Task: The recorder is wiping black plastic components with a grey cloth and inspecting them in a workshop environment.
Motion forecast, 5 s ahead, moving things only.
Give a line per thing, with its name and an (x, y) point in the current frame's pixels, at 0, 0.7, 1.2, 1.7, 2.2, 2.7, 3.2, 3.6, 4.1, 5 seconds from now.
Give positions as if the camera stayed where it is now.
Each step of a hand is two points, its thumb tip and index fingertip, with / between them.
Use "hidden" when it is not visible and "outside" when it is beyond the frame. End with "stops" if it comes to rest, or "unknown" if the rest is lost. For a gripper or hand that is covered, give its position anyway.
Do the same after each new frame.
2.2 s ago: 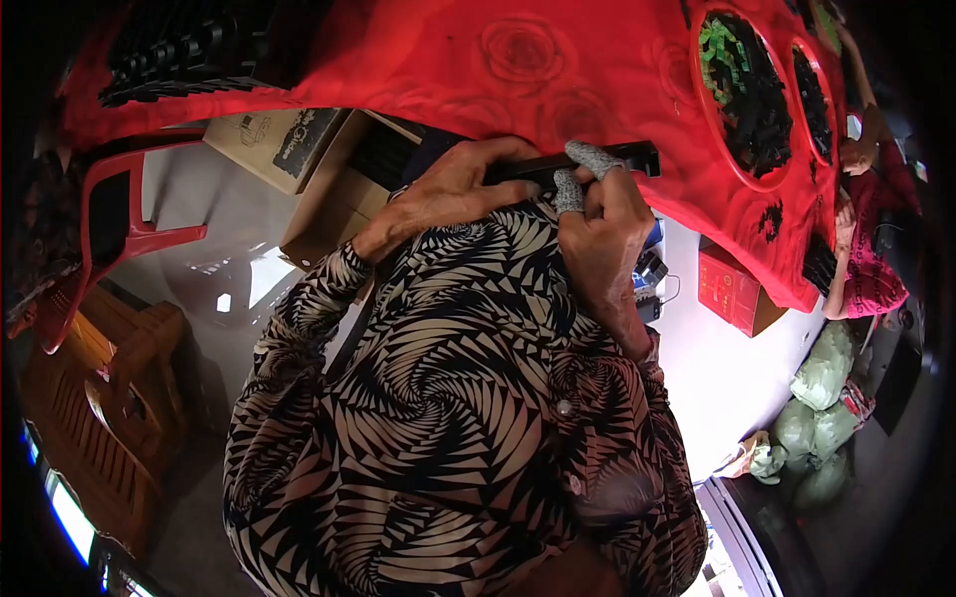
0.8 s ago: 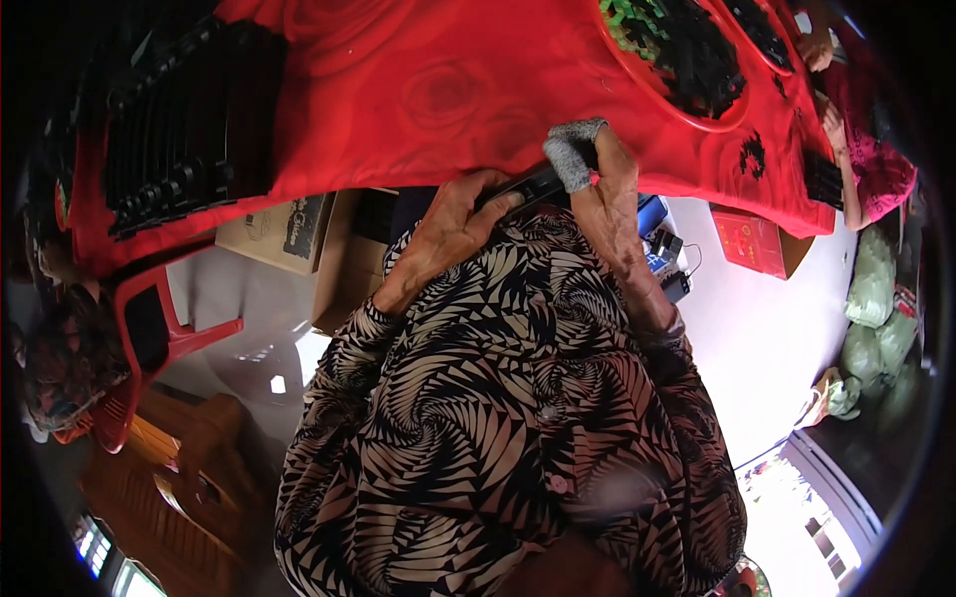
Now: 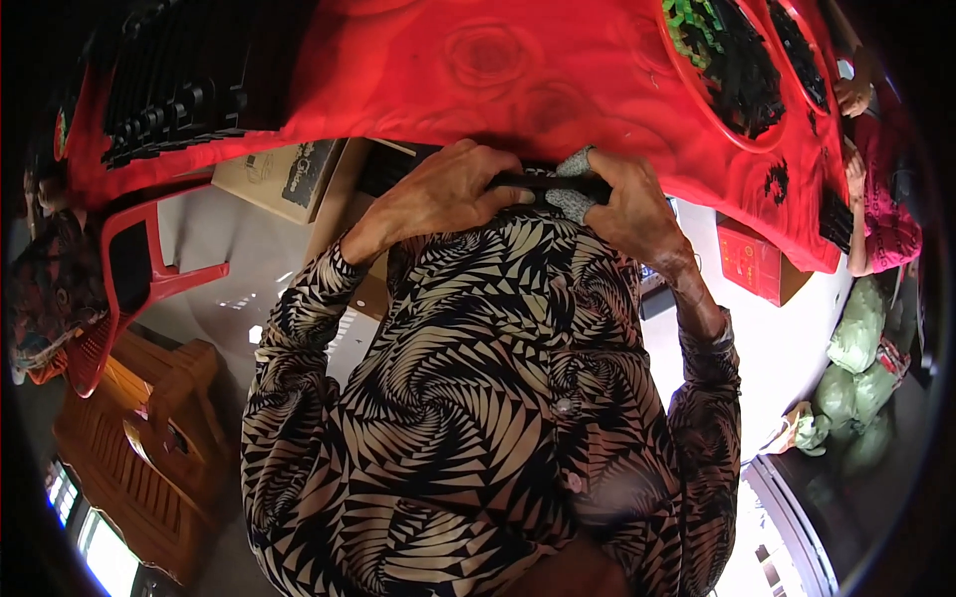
long black plastic component with hooked end: (535, 182) (528, 193) (532, 187) (530, 187) (531, 178) (530, 181) (525, 194) stops
left hand: (527, 200)/(512, 185) (528, 210)/(529, 194) (526, 208)/(516, 186) (514, 197)/(512, 185) (523, 198)/(521, 187) (514, 203)/(514, 173) (513, 210)/(524, 189) stops
right hand: (591, 203)/(574, 180) (574, 208)/(574, 190) (582, 207)/(571, 187) (568, 159)/(557, 142) (564, 167)/(553, 153) (582, 195)/(564, 178) (563, 213)/(557, 192) (562, 212)/(555, 192) (565, 215)/(553, 196) (569, 209)/(546, 188)

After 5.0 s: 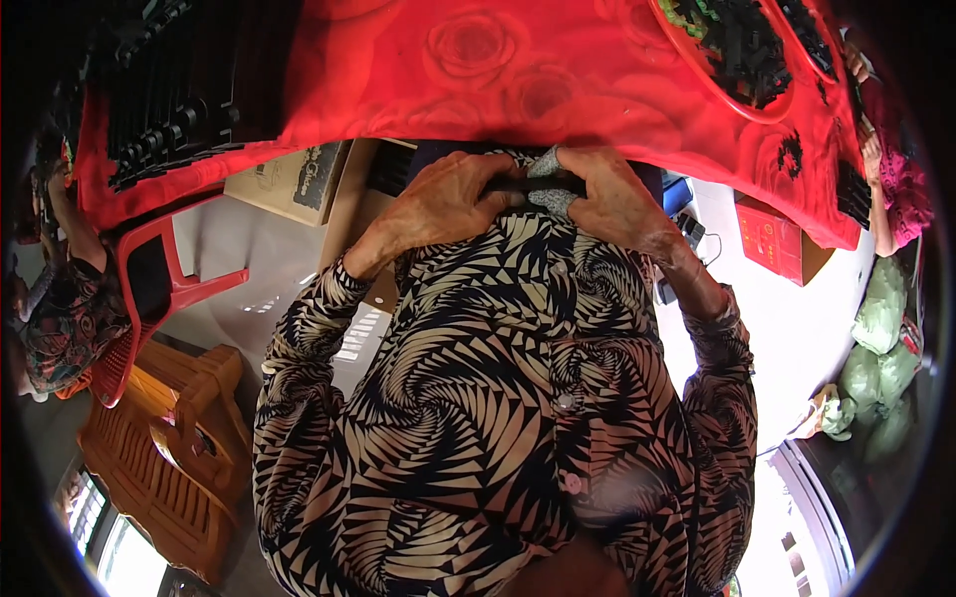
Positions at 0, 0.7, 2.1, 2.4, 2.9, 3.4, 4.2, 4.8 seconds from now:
long black plastic component with hooked end: (523, 184) (525, 189) (534, 34) (532, 30) (531, 50) (509, 64) (532, 91) (539, 96)
left hand: (514, 201)/(517, 181) (507, 205)/(513, 180) (525, 87)/(524, 55) (530, 89)/(524, 51) (522, 67)/(543, 71) (481, 70)/(527, 76) (506, 80)/(537, 100) (514, 75)/(554, 88)
right hand: (575, 195)/(549, 175) (568, 201)/(555, 184) (587, 108)/(582, 89) (572, 120)/(583, 96) (560, 134)/(547, 77) (524, 155)/(529, 92) (553, 161)/(543, 95) (561, 162)/(547, 84)

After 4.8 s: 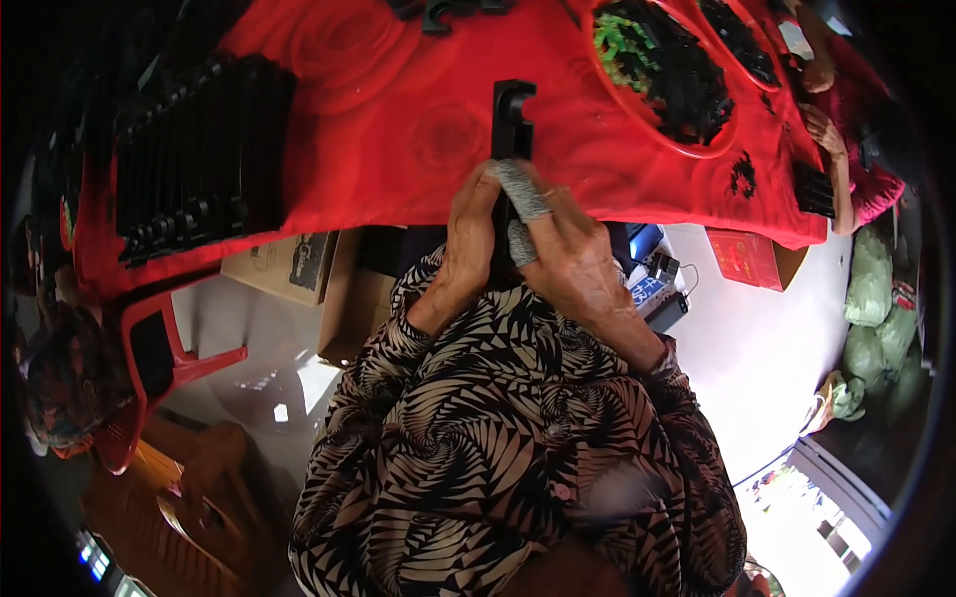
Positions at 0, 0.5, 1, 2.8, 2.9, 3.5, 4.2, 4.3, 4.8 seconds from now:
long black plastic component with hooked end: (508, 179) (490, 171) (491, 165) (535, 195) (536, 195) (529, 222) (540, 218) (539, 213) (542, 208)
left hand: (485, 162)/(520, 169) (448, 154)/(508, 156) (449, 148)/(513, 161) (528, 190)/(529, 209) (527, 191)/(528, 208) (533, 199)/(542, 233) (541, 207)/(545, 236) (539, 206)/(546, 235) (541, 205)/(551, 242)
right hand: (534, 235)/(514, 171) (563, 217)/(567, 199) (559, 221)/(561, 199) (543, 242)/(563, 192) (540, 240)/(560, 189) (531, 254)/(550, 226) (540, 247)/(557, 234) stops

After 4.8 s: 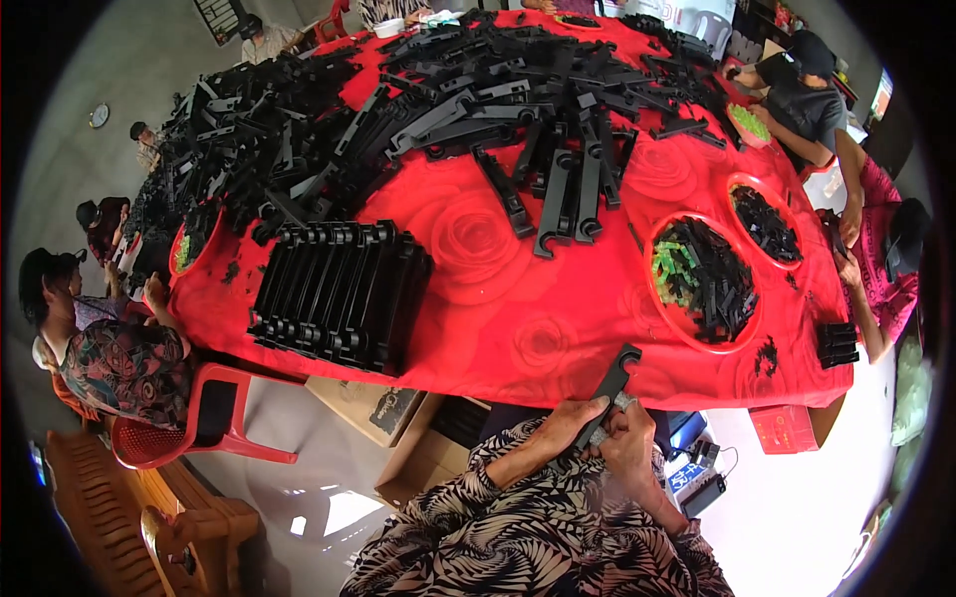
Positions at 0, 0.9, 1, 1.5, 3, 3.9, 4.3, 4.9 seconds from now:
long black plastic component with hooked end: (603, 398) (614, 398) (615, 395) (610, 362) (540, 289) (555, 440) (588, 369) (579, 352)
left hand: (602, 396)/(607, 425) (605, 403)/(595, 413) (607, 404)/(594, 411) (604, 373)/(593, 371) (504, 271)/(566, 273) (585, 430)/(562, 446) (553, 307)/(573, 297) (569, 280)/(593, 279)
right hand: (597, 432)/(610, 420) (595, 433)/(619, 399) (596, 431)/(619, 396) (599, 398)/(619, 360) (590, 371)/(605, 335) (616, 456)/(602, 410) (604, 405)/(612, 382) (592, 401)/(590, 367)

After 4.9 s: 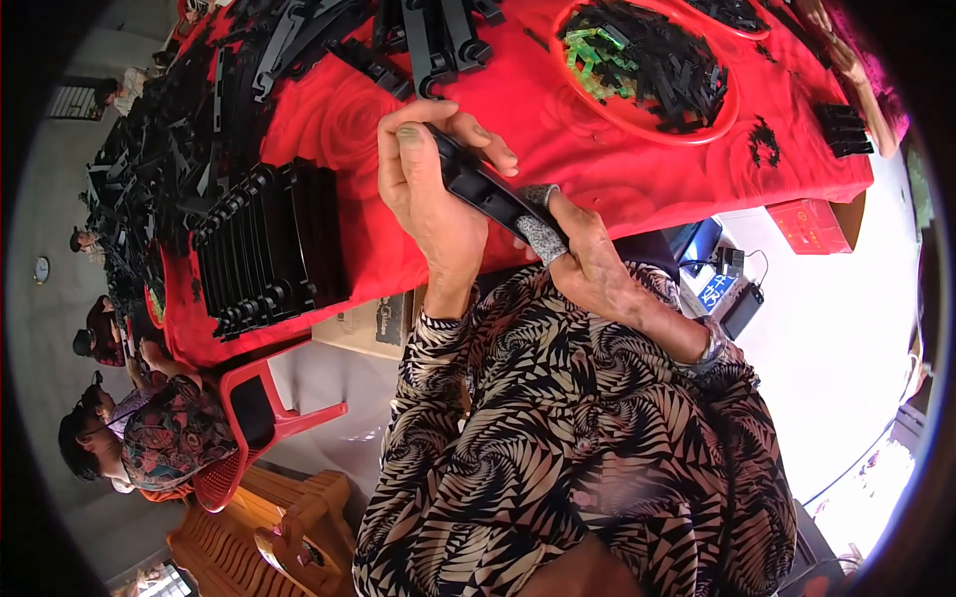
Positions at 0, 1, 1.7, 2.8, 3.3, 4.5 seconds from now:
long black plastic component with hooked end: (490, 197) (527, 198) (538, 200) (513, 212) (521, 225) (517, 219)
left hand: (402, 126)/(447, 108) (542, 169)/(541, 167) (545, 175)/(538, 153) (484, 163)/(503, 151) (493, 203)/(522, 194) (497, 203)/(520, 203)
right hand: (550, 245)/(529, 206) (534, 237)/(517, 214) (550, 241)/(524, 216) (550, 263)/(512, 194) (542, 265)/(520, 213) (549, 266)/(522, 219)

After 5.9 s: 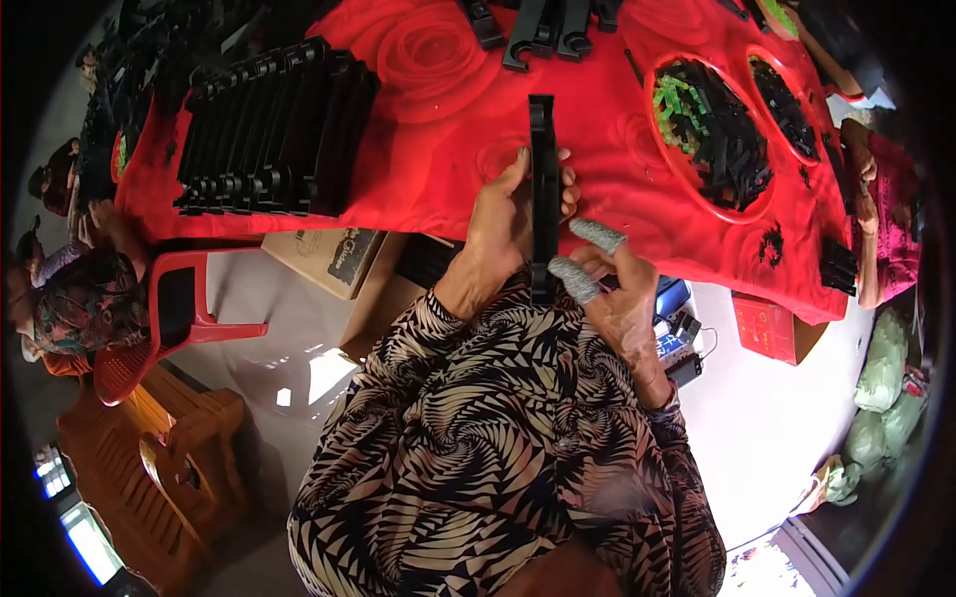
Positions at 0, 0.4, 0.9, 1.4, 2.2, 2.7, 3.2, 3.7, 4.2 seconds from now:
long black plastic component with hooked end: (544, 199) (572, 190) (597, 234) (380, 262) hidden hidden hidden hidden hidden
left hand: (520, 147)/(565, 154) (560, 164)/(594, 155) (605, 255)/(588, 201) (405, 269)/(371, 257) (443, 287)/(441, 300) (424, 268)/(430, 268) (421, 327)/(418, 341) (521, 87)/(514, 70) (499, 23)/(473, 6)
right hand: (555, 269)/(581, 228) (559, 279)/(583, 239) (598, 256)/(615, 233) (619, 222)/(622, 203) (621, 221)/(623, 205) (610, 231)/(613, 214) (587, 234)/(591, 218) (591, 233)/(594, 217) (583, 234)/(590, 223)

